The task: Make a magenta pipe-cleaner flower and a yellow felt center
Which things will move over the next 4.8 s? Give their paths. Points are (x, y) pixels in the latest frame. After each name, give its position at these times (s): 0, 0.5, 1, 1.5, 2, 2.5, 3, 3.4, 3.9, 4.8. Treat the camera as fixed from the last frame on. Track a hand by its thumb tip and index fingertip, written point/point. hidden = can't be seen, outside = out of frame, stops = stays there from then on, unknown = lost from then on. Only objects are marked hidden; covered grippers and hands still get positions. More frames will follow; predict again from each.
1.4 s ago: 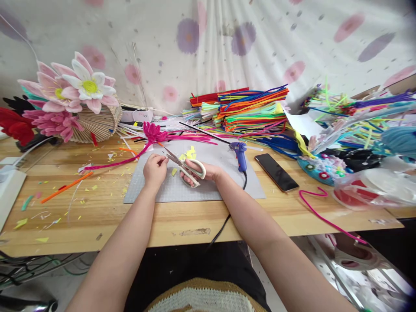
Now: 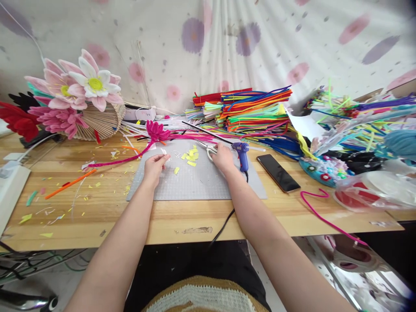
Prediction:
short white stem pieces: (165, 154) (167, 157) (175, 162) (175, 162) (175, 162) (175, 162) (177, 161) (179, 154) (185, 161) (179, 155)
left hand: (170, 155)/(168, 157) (168, 160)/(166, 163) (167, 152)/(169, 153) (174, 149)/(177, 148) (176, 148)/(179, 142) (172, 157)/(171, 152) (174, 162)/(173, 163) (178, 155)/(179, 155) (183, 158)/(188, 160) (181, 154)/(181, 155)
right hand: (212, 154)/(215, 148) (210, 153)/(213, 149) (211, 153)/(212, 149) (211, 152)/(213, 148) (211, 149)/(212, 146) (212, 150)/(212, 146) (212, 152)/(212, 147) (188, 153)/(187, 157) (186, 157)/(187, 160) (181, 160)/(183, 162)

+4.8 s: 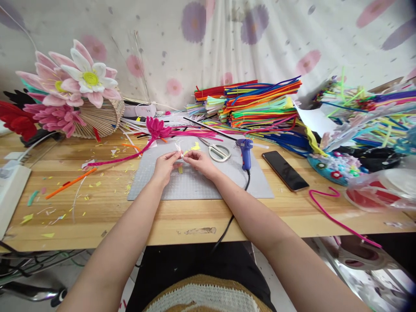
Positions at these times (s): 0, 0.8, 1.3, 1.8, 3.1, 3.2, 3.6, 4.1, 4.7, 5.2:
short white stem pieces: (180, 153) (181, 153) (186, 157) (188, 161) (189, 159) (189, 160) (187, 156) (185, 159) (186, 162) (185, 164)
left hand: (182, 152)/(182, 153) (184, 154)/(184, 155) (190, 160)/(189, 160) (190, 161)/(191, 162) (190, 159)/(190, 161) (190, 159)/(189, 162) (188, 155)/(187, 161) (184, 153)/(189, 161) (186, 159)/(187, 164) (187, 158)/(190, 163)

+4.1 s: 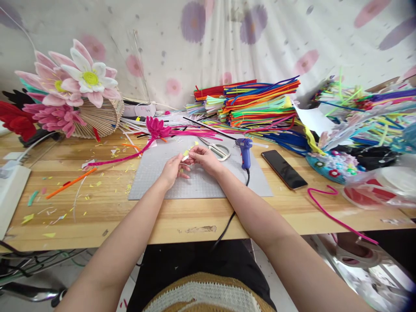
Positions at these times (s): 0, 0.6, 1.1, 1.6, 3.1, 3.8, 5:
white-handled scissors: (217, 151) (217, 151) (217, 151) (217, 151) (213, 149) (194, 153) (147, 164)
short white stem pieces: (185, 159) (187, 162) (185, 163) (187, 162) (181, 157) (162, 150) (126, 158)
left hand: (184, 152)/(189, 161) (186, 158)/(187, 164) (187, 157)/(190, 162) (189, 161)/(189, 163) (180, 155)/(179, 156) (164, 147)/(164, 147) (129, 158)/(129, 155)
right hand: (189, 154)/(191, 154) (188, 156)/(190, 157) (187, 157)/(190, 157) (188, 158)/(191, 158) (215, 152)/(220, 148) (188, 158)/(193, 158) (139, 168)/(152, 173)

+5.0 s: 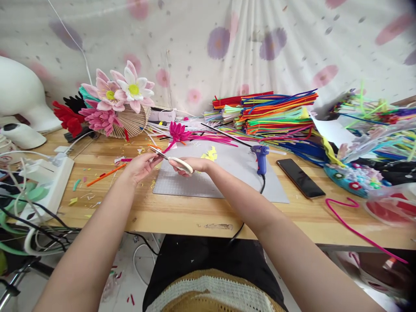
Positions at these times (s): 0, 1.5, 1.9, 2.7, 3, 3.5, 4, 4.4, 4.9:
white-handled scissors: (174, 161) (169, 162) (193, 158) (226, 152) (226, 145) (224, 143) (232, 143) stops
short white stem pieces: (155, 156) (137, 159) (148, 154) (188, 155) (189, 156) (190, 155) (233, 159) (226, 159) (218, 159)
left hand: (157, 156)/(158, 153) (134, 159)/(134, 158) (151, 153)/(150, 153) (189, 151)/(188, 152) (190, 152)/(190, 153) (192, 152)/(190, 153) (233, 158)/(232, 160) (214, 150)/(213, 151) (209, 159)/(210, 161)

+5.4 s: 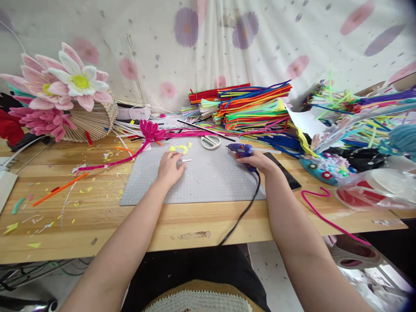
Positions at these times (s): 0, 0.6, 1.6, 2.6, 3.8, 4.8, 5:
left hand: (184, 164)/(185, 155) (184, 162)/(184, 162) (184, 162)/(184, 163) (177, 152)/(177, 152) (185, 161)/(187, 154) (186, 163)/(186, 160) (187, 164)/(184, 153)
right hand: (236, 160)/(234, 156) (243, 162)/(250, 159) (189, 160)/(189, 161) (189, 158)/(192, 157) (191, 159)/(190, 153) (202, 149)/(206, 145) (201, 150)/(204, 145)

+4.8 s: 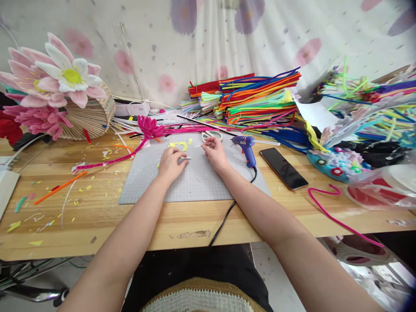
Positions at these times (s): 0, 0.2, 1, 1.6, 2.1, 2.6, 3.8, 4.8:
blue hot glue gun: (247, 147) (247, 147) (247, 147) (244, 144) (210, 150) (208, 154) (209, 154) (243, 145)
left hand: (186, 160)/(186, 157) (187, 161)/(184, 150) (183, 160)/(184, 160) (181, 160)/(183, 161) (179, 160)/(181, 161) (179, 159)/(180, 159) (178, 156)/(180, 157) (172, 151)/(172, 151)
right hand: (202, 145)/(206, 141) (201, 146)/(204, 141) (199, 152)/(201, 149) (237, 151)/(244, 152) (204, 156)/(209, 159) (202, 161)/(203, 159) (204, 161)/(205, 161) (239, 159)/(251, 155)

